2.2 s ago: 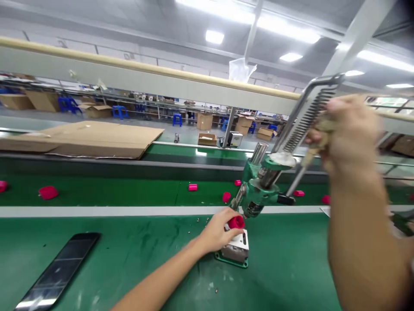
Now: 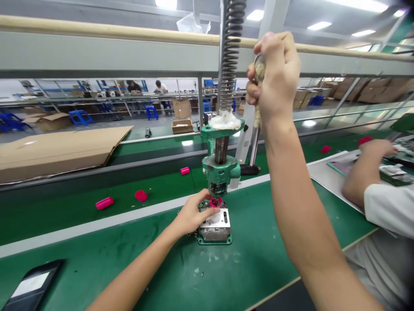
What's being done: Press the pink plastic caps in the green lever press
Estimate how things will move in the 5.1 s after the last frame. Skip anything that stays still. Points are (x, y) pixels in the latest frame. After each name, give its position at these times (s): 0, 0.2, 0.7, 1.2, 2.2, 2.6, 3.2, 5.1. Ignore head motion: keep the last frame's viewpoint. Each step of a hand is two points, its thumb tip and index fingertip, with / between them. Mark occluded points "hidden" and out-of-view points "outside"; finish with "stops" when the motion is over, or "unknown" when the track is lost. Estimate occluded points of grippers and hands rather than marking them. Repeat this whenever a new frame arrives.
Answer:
press lever with tape-wrapped handle: (259, 99) (259, 100) (258, 97) (263, 99) (242, 209) (248, 171) (259, 98) (257, 104)
pink plastic cap: (215, 203) (214, 205) (215, 205) (214, 204) (216, 204) (217, 204) (192, 193) (123, 194)
left hand: (219, 208)/(219, 197) (218, 211)/(218, 201) (219, 213)/(219, 204) (220, 212)/(220, 201) (218, 205)/(216, 195) (218, 206)/(215, 195) (196, 194)/(198, 187) (200, 186)/(198, 181)
right hand: (270, 38)/(262, 50) (269, 38)/(262, 51) (270, 36)/(262, 51) (283, 24)/(270, 45) (236, 218)/(238, 199) unknown

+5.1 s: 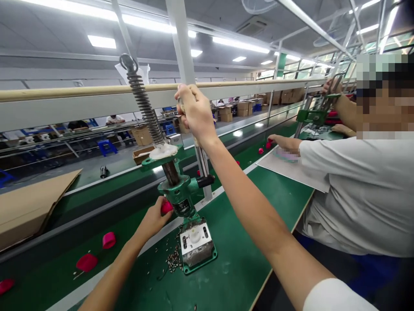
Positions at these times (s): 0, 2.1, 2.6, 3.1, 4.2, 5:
pink plastic cap: hidden hidden hidden (110, 214) (145, 201) outside

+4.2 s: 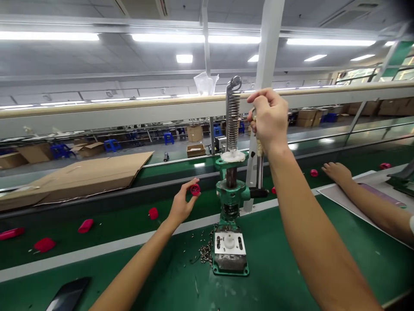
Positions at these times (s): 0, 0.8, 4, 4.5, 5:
press lever with tape-wrapped handle: (259, 136) (257, 134) hidden (263, 128) (262, 133)
pink plastic cap: (195, 189) (96, 229) stops
pink plastic cap: hidden hidden (161, 261) (97, 253) (59, 247)
left hand: (198, 193)/(196, 183) (210, 200)/(212, 199) (235, 243)/(236, 234) (188, 201)/(186, 192) unknown

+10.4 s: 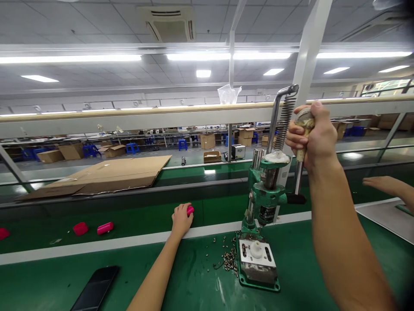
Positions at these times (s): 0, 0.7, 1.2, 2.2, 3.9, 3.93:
left hand: (191, 213)/(191, 205) (199, 213)/(199, 206) (198, 213)/(197, 213) (195, 209)/(194, 212) (196, 209)/(191, 217) (197, 209)/(190, 218)
right hand: (311, 104)/(297, 112) (316, 97)/(298, 110) stops

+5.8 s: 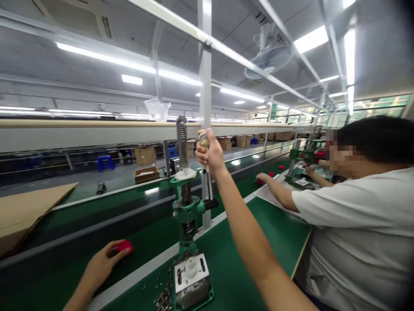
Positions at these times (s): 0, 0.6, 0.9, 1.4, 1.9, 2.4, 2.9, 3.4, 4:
press lever with tape-wrapped handle: (206, 157) (207, 157) (208, 157) (212, 158) (209, 156) (206, 158) (215, 162) (211, 159) (206, 156)
pink plastic cap: (124, 247) (93, 274) (93, 274) (93, 274) (93, 274) (93, 274) (93, 274) hidden hidden
left hand: (130, 244)/(126, 242) (130, 251)/(131, 250) (133, 253)/(135, 256) stops
right hand: (208, 127)/(200, 133) (208, 126)/(199, 132) (209, 126)/(201, 131) (217, 126)/(207, 131) (210, 127)/(204, 132) (208, 127)/(203, 132) (222, 132)/(212, 132) (214, 129)/(207, 131) (209, 128)/(203, 132)

